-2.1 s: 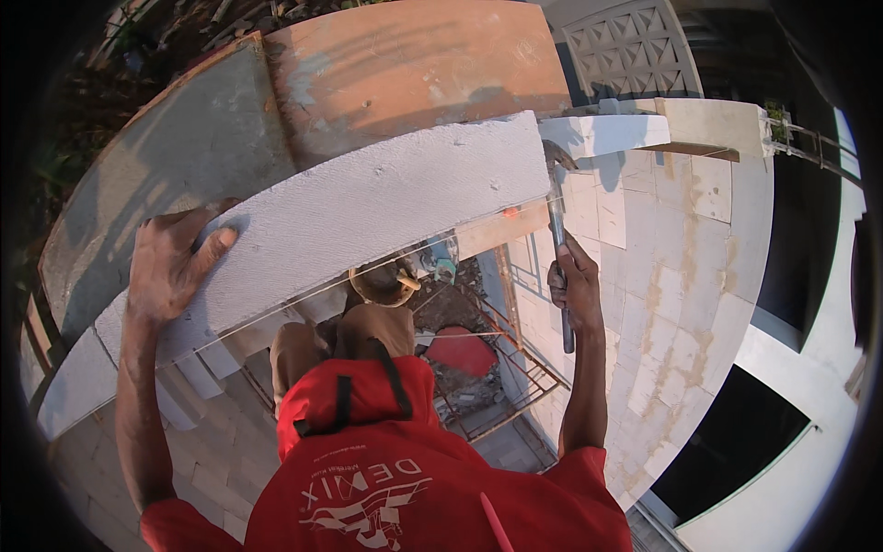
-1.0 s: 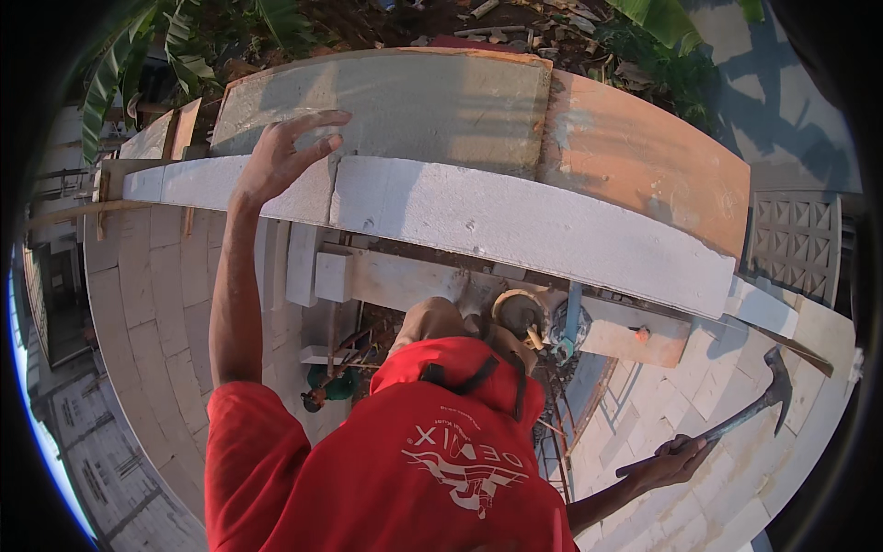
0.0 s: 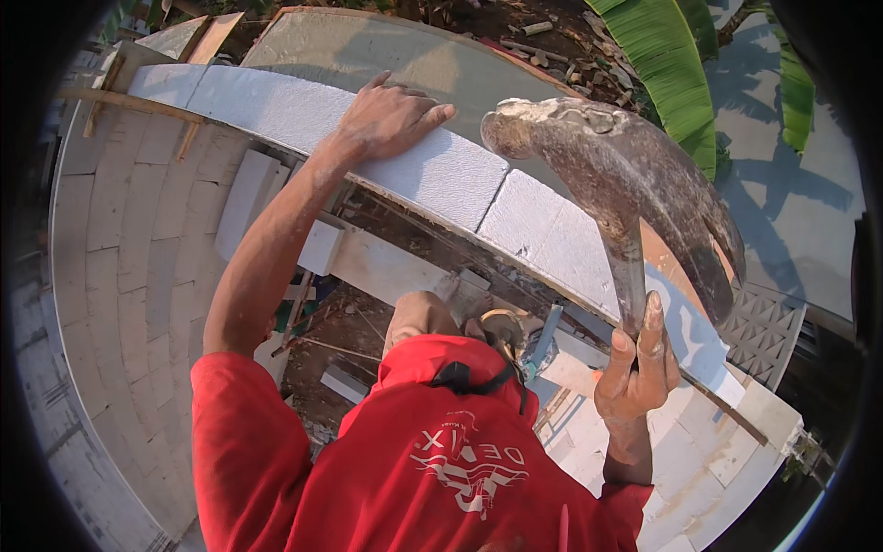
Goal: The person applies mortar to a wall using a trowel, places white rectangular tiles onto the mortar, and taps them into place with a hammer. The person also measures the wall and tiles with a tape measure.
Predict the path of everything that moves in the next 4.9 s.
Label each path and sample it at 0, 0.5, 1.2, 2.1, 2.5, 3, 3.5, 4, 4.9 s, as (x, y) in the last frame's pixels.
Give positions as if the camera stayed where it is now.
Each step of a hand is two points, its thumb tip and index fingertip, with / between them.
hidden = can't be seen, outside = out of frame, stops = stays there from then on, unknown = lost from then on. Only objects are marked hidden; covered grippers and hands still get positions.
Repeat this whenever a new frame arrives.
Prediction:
metal claw hammer: (621, 241) (535, 253) (549, 257) (583, 296) (579, 293) (562, 214) (608, 240) stops
left hand: (452, 112)/(440, 103) (457, 114)/(439, 103) (458, 120)/(437, 105) (457, 140)/(438, 113) (457, 143)/(438, 114) (451, 100)/(443, 104) (444, 93)/(438, 94) (421, 305)/(506, 257) (456, 321)/(448, 314)
right hand: (605, 323)/(636, 285) (576, 317)/(577, 274) (581, 324)/(589, 285) (599, 360)/(616, 323) (597, 355)/(617, 319) (610, 269)/(609, 241) (599, 274)/(607, 250) (501, 385)/(503, 386) (494, 359)/(501, 357)

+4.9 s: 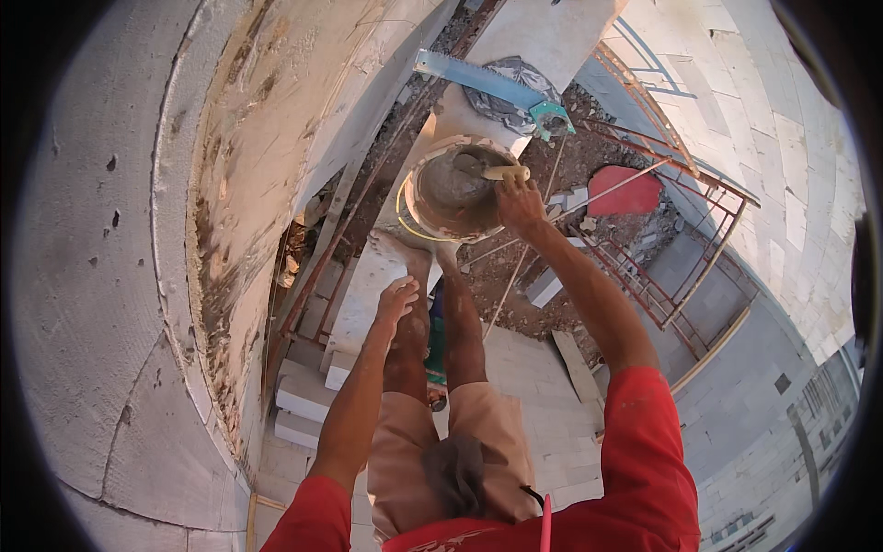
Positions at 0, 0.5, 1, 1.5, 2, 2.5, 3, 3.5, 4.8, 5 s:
mortar bucket with yellow handle: (458, 189) (461, 189) (462, 190) (462, 188) (460, 171) (463, 211) (641, 329) (772, 532) hidden hidden
wooden-handled trowel: (494, 171) (484, 174) (503, 165) (454, 215) (499, 164) (515, 227) (610, 377) (677, 428) hidden hidden
left hand: (416, 283)/(412, 278) (448, 235)/(444, 234) (456, 242)/(453, 240) (462, 242)/(461, 243) (455, 221)/(447, 211) (430, 279)/(414, 252) (452, 367)/(442, 345) (416, 465)/(400, 472) unknown
right hand: (503, 205)/(501, 188) (498, 190)/(498, 184) (534, 206)/(534, 195) (470, 239)/(474, 227) (538, 202)/(534, 179) (566, 271)/(552, 240) (632, 410)/(629, 357) (698, 441)/(711, 381) unknown

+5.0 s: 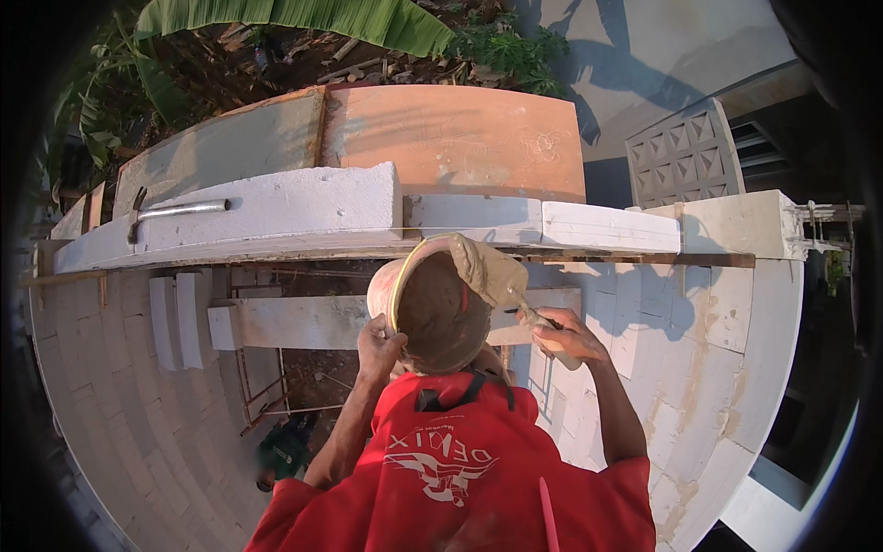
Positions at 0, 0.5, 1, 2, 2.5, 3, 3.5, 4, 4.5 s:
mortar bucket with yellow handle: (435, 304) (393, 326) (376, 333) (422, 316) (400, 319) (358, 331) (363, 335) (380, 329) (385, 328)
wooden-handled trowel: (508, 291) (485, 225) (431, 311) (554, 266) (575, 258) (541, 255) (461, 266) (606, 274) (625, 233)
left hand: (401, 337)/(403, 327) (375, 372)/(372, 358) (361, 380)/(360, 371) (398, 362)/(396, 355) (373, 368)/(367, 356) (337, 376)/(332, 366) (341, 376)/(336, 366) (354, 369)/(348, 358) (362, 371)/(354, 358)
right hand: (532, 330)/(524, 322) (516, 268)/(520, 247) (469, 334)/(465, 318) (585, 293)/(574, 286) (583, 288)/(578, 287) (561, 258)/(544, 280) (468, 278)/(480, 286) (610, 293)/(606, 304) (634, 235)/(630, 251)

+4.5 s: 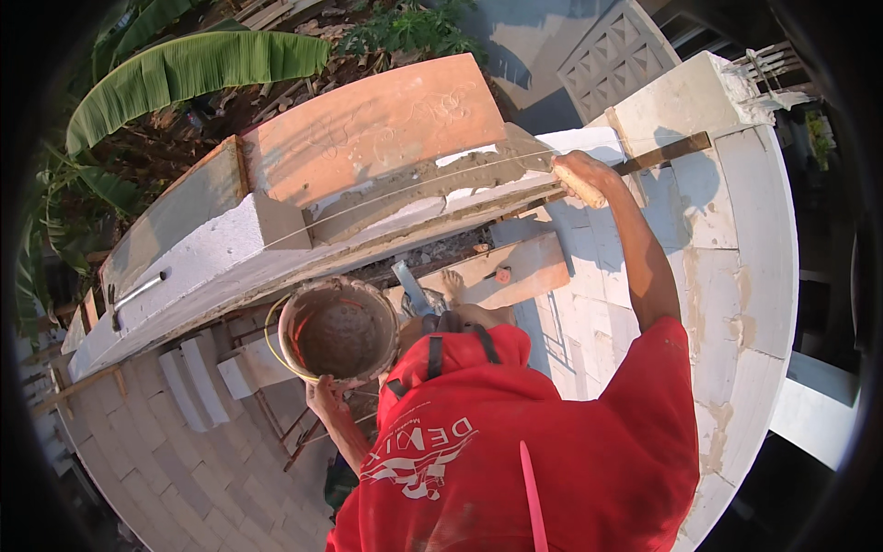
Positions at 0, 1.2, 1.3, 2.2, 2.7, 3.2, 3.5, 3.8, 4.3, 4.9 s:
mortar bucket with yellow handle: (338, 333) (341, 328) (341, 331) (326, 332) (335, 326) (344, 318) (353, 320) (356, 318) (354, 319) (341, 327)
wooden-handled trowel: (544, 160) (537, 158) (557, 142) (355, 327) (384, 327) (510, 221) (576, 177) (559, 192) (552, 197) (410, 290)
right hand: (553, 158)/(557, 177) (560, 187)/(563, 172) (572, 173)/(574, 163) (390, 336)/(387, 331) (413, 326)/(416, 329) (547, 254)/(537, 245) (585, 219)/(591, 200) (573, 210)/(571, 215) (563, 209)/(565, 209) (464, 306)/(454, 288)

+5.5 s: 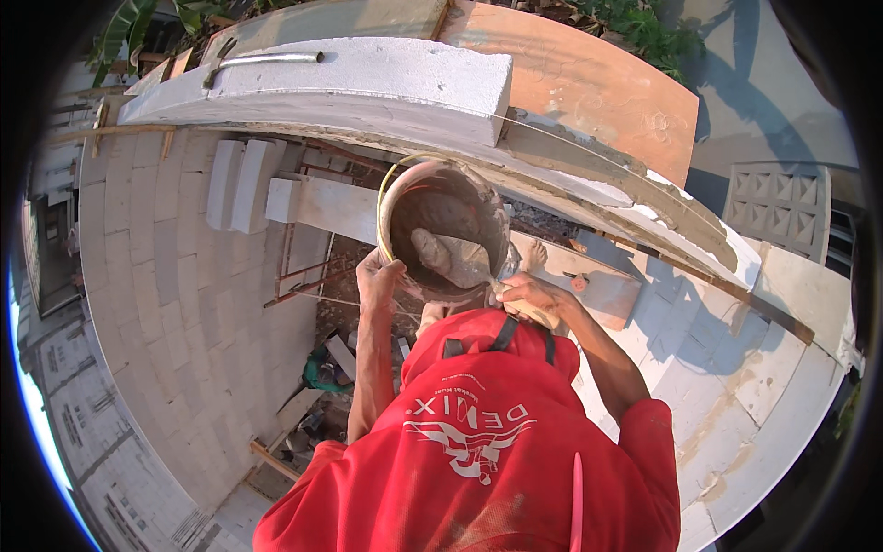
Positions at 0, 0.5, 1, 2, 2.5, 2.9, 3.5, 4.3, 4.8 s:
mortar bucket with yellow handle: (443, 230) (411, 217) (378, 218) (385, 215) (380, 213) (400, 212) (523, 254) (628, 314) (627, 304)
wooden-handled trowel: (472, 269) (509, 226) (479, 200) (507, 217) (497, 225) (478, 239) (516, 284) (603, 334) (605, 328)
left hand: (401, 265)/(402, 251) (361, 255)/(361, 245) (327, 246)/(328, 237) (331, 239)/(335, 227) (331, 238)/(332, 226) (348, 236)/(349, 226) (443, 258)/(444, 254) (528, 294)/(527, 272) (421, 270)/(416, 266)
right hand: (497, 295)/(500, 305) (493, 279)/(487, 264) (438, 244)/(454, 231) (457, 244)/(466, 229) (445, 246)/(456, 241) (436, 304)/(462, 281) (521, 303)/(533, 295) (615, 331)/(609, 332) (609, 313)/(602, 312)

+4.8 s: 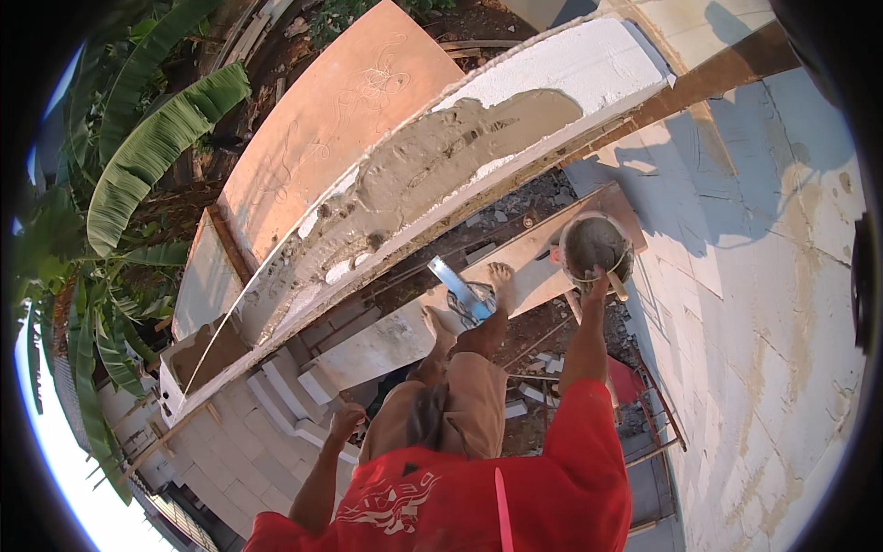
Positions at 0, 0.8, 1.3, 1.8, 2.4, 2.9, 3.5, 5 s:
mortar bucket with yellow handle: (596, 248) (564, 269) hidden hidden hidden hidden hidden hidden
white rectangular block: (292, 385) (292, 385) (292, 385) (292, 385) (292, 385) (292, 385) (303, 398) (282, 421)
left hand: (363, 414)/(363, 410) (358, 423)/(359, 419) (368, 453)/(371, 450) (365, 449)/(366, 446) (330, 465)/(333, 463) (332, 435)/(342, 438) (325, 437)/(333, 438) (292, 447)/(280, 438)
right hand: (599, 264)/(596, 266) (470, 284)/(465, 282) (374, 326)/(372, 320) (307, 372)/(313, 367) (254, 401)/(256, 400) (300, 363)/(302, 353) (272, 375)/(272, 366) (276, 413)/(270, 416)

